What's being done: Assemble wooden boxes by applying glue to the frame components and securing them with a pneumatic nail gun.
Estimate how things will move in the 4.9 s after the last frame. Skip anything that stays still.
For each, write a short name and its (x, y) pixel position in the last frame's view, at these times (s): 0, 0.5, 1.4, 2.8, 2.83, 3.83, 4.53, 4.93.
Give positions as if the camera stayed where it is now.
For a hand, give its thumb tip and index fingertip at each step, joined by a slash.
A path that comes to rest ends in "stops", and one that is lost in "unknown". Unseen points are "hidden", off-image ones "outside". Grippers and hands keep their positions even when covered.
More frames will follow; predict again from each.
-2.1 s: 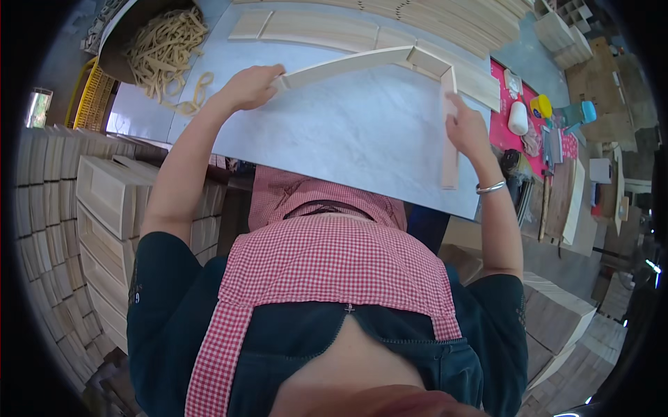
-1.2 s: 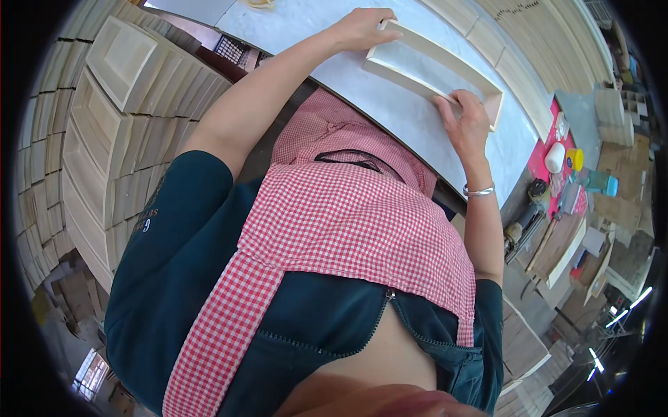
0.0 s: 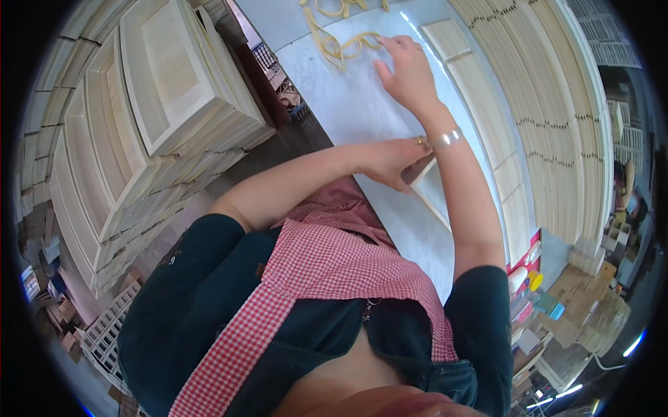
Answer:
rectangular wooden box frame: (430, 190) (442, 195) (455, 198) (445, 187) (447, 189) (453, 186) (463, 194) (463, 194)
white glue bottle with red nozzle: (518, 277) (518, 277) (518, 277) (518, 277) (518, 277) (518, 277) (534, 281) (467, 224)
tan rubber band: (357, 44) (425, 28) (438, 174) (432, 208) (434, 208) (434, 199) hidden hidden
left hand: (399, 190)/(432, 158) (404, 188)/(438, 145) (402, 178)/(436, 138) (405, 156)/(404, 150) (405, 156)/(405, 149) (428, 135)/(425, 132) (430, 230)/(449, 223) (420, 236)/(437, 222)
right hand: (381, 61)/(381, 47) (424, 21)/(433, 34) (393, 195)/(397, 197) (484, 242)/(486, 232) (484, 243)/(487, 233) (498, 242)/(496, 242) (531, 280)/(531, 282) (468, 231)/(485, 225)

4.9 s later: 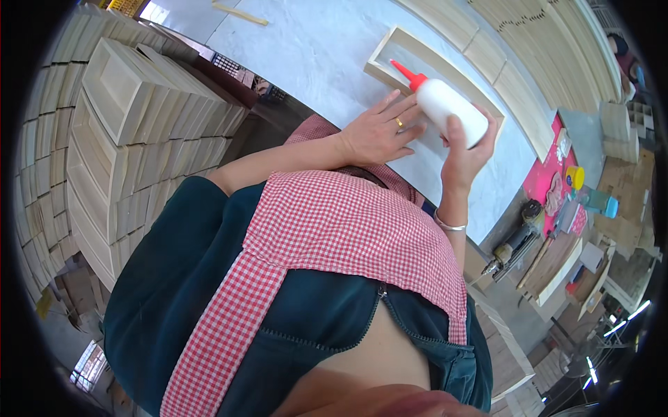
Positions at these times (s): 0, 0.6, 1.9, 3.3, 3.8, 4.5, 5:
white glue bottle with red nozzle: (447, 107) (429, 92) (482, 100) (508, 194) (431, 122) (457, 141) (492, 189)
right hand: (455, 118)/(477, 108) (425, 102)/(457, 84) (472, 101)/(504, 98) (503, 196)/(527, 203) (427, 135)/(462, 124) (448, 148)/(483, 145) (484, 192)/(509, 197)

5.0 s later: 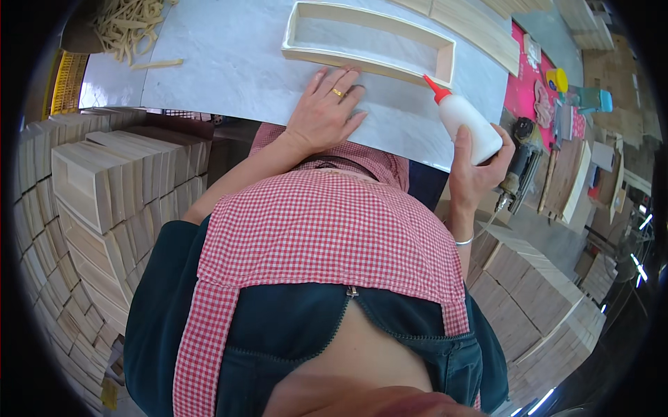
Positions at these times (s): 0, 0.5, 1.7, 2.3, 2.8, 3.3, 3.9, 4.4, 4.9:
rectangular wooden box frame: (369, 44) (369, 44) (369, 44) (369, 44) (369, 44) (369, 44) (349, 64) (344, 68) (352, 70)
white glue bottle with red nozzle: (467, 124) (490, 127) (532, 83) stops
flat wooden base panel: hidden hidden (575, 173) (575, 175) (593, 134) (370, 48) (358, 39) stops
left hand: (362, 113)/(361, 90) (357, 113)/(356, 89) (327, 94)/(327, 75) (328, 90)/(328, 73) (330, 97)/(335, 78) (266, 80)/(256, 63) (271, 52)/(265, 42) stops
right hand: (461, 130)/(491, 126) (497, 129)/(516, 135) (558, 194)/(563, 209) (558, 192)/(563, 208) (575, 157)/(574, 167) (442, 92)/(463, 40) (428, 82)/(439, 34) (423, 82)/(430, 40) (432, 91)/(445, 64)

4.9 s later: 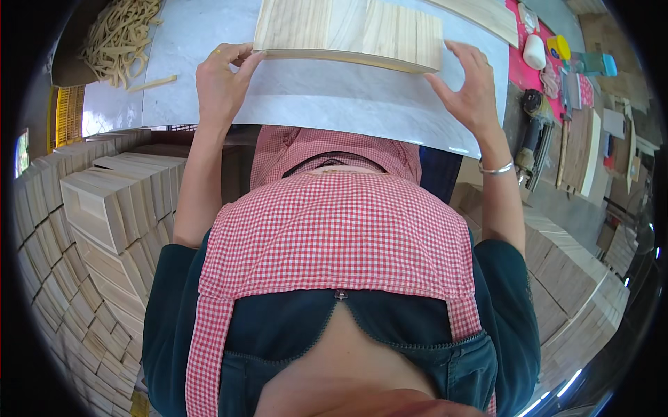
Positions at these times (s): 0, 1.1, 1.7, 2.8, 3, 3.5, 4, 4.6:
rectangular wooden box frame: (347, 60) (345, 66) (328, 66) (342, 50) (343, 47) (338, 50) stops
flat wooden base panel: (349, 29) (353, 36) (337, 39) (349, 36) (350, 34) (343, 37) stops
left hand: (258, 55)/(251, 48) (247, 69)/(241, 65) (242, 74)/(234, 69) (393, 70)/(392, 40) (395, 70)/(395, 40) (398, 71)/(394, 40) (416, 71)/(404, 40) (419, 69)/(410, 39)
right hand: (432, 72)/(441, 42) (440, 73)/(432, 72) (429, 54)/(430, 57) (436, 36)/(434, 37) (432, 33)/(430, 37) (433, 36)/(433, 37) (440, 80)/(439, 79) (514, 110)/(525, 106)

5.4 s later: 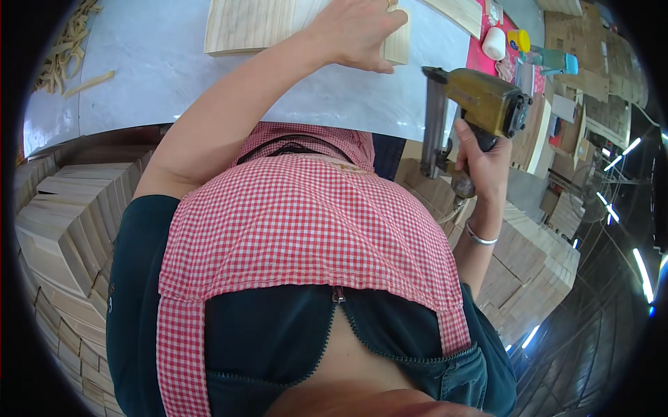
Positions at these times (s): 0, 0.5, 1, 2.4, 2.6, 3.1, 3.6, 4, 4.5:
rectangular wooden box frame: (303, 36) (303, 36) (302, 37) (305, 37) (321, 44) (356, 53) (354, 56) (361, 57) (326, 51)
flat wooden base panel: (303, 23) (303, 23) (304, 23) (305, 27) (319, 22) (355, 27) (355, 30) (361, 30) (352, 23)
yellow pneumatic nail gun: (475, 113) (463, 105) (469, 81) (475, 41) (485, 55) (458, 94) (457, 89) (460, 93) (427, 87)
left hand: (389, 62)/(384, 30) (390, 59)/(391, 29) (388, 57)/(391, 26) (380, 46)/(387, 12) (319, 36)/outside (324, 53)/(323, 19) (327, 56)/(324, 21) (330, 58)/(325, 25) (290, 69)/(295, 25)
right hand: (461, 122)/(463, 132) (445, 119)/(448, 129) (448, 91)/(450, 103) (460, 51)/(467, 66) (470, 64)/(474, 80) (443, 111)/(447, 124) (439, 107)/(447, 119) (437, 111)/(443, 120) (399, 112)/(409, 113)

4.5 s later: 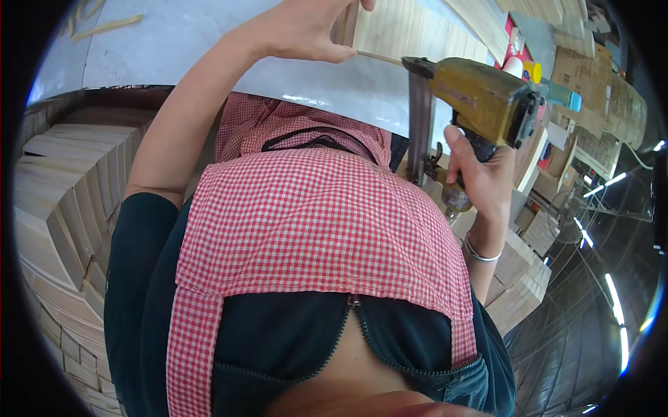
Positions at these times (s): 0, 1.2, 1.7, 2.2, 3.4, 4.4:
rectangular wooden box frame: (386, 52) (355, 31) (353, 20) (357, 20) (401, 48) outside
flat wooden base panel: (417, 33) (399, 12) (385, 24) (388, 24) (406, 41) (244, 3)
yellow pneumatic nail gun: (472, 109) (444, 62) (467, 38) (463, 19) (505, 61) (494, 119)
left hand: (347, 60)/(359, 18) (361, 55)/outside (373, 33)/outside (367, 39)/outside (401, 58)/(417, 35) (212, 15)/(217, 11)
right hand: (451, 128)/(455, 129) (416, 87)/(427, 86) (437, 61)/(447, 63) (442, 39)/(452, 48) (489, 73)/(492, 76) (482, 131)/(500, 128)

